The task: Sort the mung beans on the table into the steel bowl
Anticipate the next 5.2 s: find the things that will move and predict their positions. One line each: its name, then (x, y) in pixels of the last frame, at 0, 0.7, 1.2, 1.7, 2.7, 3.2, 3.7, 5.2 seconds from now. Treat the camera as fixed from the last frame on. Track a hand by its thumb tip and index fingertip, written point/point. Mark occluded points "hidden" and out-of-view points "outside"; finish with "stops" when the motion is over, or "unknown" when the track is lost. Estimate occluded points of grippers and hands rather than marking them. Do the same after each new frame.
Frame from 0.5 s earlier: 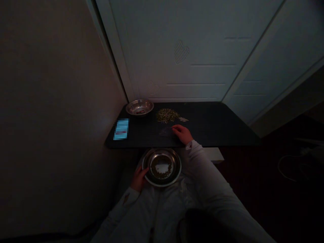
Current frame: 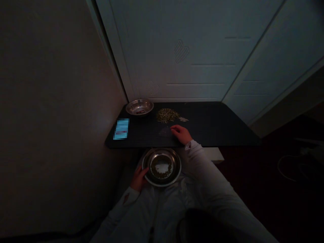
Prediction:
clear plastic scraper: (166, 132) (163, 134) (158, 138) (157, 140) (174, 125) (166, 130) (177, 128) (170, 140)
right hand: (172, 131)/(170, 129) (169, 133)/(168, 132) (164, 136)/(163, 135) (162, 138)/(160, 137) (179, 126)/(178, 123) (171, 130)/(171, 127) (183, 128)/(183, 126) (176, 138)/(174, 136)

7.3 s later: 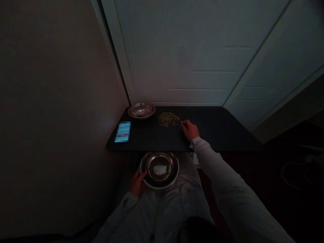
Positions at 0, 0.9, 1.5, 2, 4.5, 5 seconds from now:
clear plastic scraper: (178, 124) (175, 125) (175, 126) (178, 127) (176, 132) (171, 137)
right hand: (182, 125)/(182, 125) (179, 127)/(178, 126) (179, 128)/(179, 128) (184, 128)/(184, 128) (182, 133)/(183, 133) (176, 136)/(177, 136)

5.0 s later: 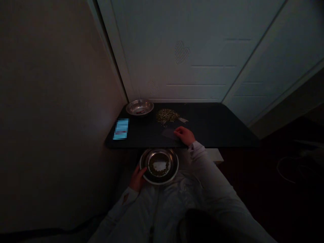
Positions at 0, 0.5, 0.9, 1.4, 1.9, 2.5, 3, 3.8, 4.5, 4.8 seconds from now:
clear plastic scraper: (170, 133) (166, 141) (166, 135) (170, 126) (170, 126) (165, 127) (160, 135) (164, 133) (168, 127) (168, 127)
right hand: (174, 132)/(175, 133) (171, 139)/(171, 138) (172, 135)/(173, 135) (175, 125)/(176, 125) (175, 125)/(175, 126) (170, 126)/(170, 127) (165, 134)/(166, 133) (171, 132)/(172, 132) (173, 127)/(174, 128) (174, 127)/(175, 130)

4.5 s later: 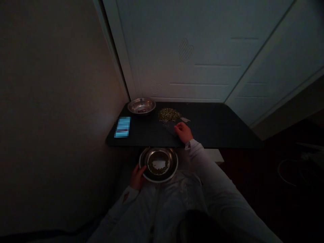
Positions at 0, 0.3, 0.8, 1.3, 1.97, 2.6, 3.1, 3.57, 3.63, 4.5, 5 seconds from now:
clear plastic scraper: (170, 126) (170, 126) (175, 125) (172, 126) (174, 127) (179, 125) (179, 128) (185, 122) (186, 122) (186, 126) (186, 125)
right hand: (175, 127)/(176, 128) (175, 127)/(177, 129) (180, 125)/(182, 128) (177, 127)/(179, 130) (179, 127)/(181, 130) (184, 126)/(185, 129) (186, 130)/(188, 131) (190, 126)/(192, 127) (191, 126)/(193, 127) (192, 129)/(193, 130) (192, 129)/(193, 130)

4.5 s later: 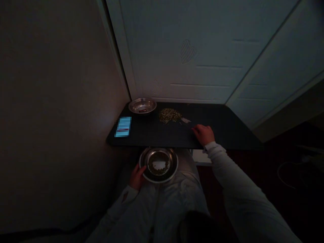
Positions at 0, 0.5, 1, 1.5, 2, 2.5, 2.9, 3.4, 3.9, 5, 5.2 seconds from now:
clear plastic scraper: (187, 126) (187, 126) (178, 132) (177, 133) (181, 124) (177, 121) (174, 121) (176, 121) (177, 122) (173, 130) (178, 126)
right hand: (193, 129)/(194, 130) (192, 130)/(194, 131) (186, 135)/(187, 136) (183, 135)/(185, 136) (185, 128)/(187, 129) (184, 123)/(185, 122) (179, 122)/(179, 121) (182, 124)/(181, 122) (183, 124)/(182, 122) (178, 132)/(178, 130) (183, 129)/(182, 128)

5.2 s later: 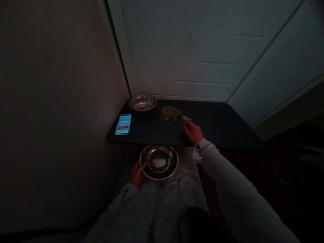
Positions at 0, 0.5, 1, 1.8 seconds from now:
clear plastic scraper: (178, 124) (176, 129) (169, 134) (167, 138)
right hand: (183, 127)/(183, 126) (182, 130)/(183, 131) (175, 135)/(176, 135) (172, 137)/(171, 136)

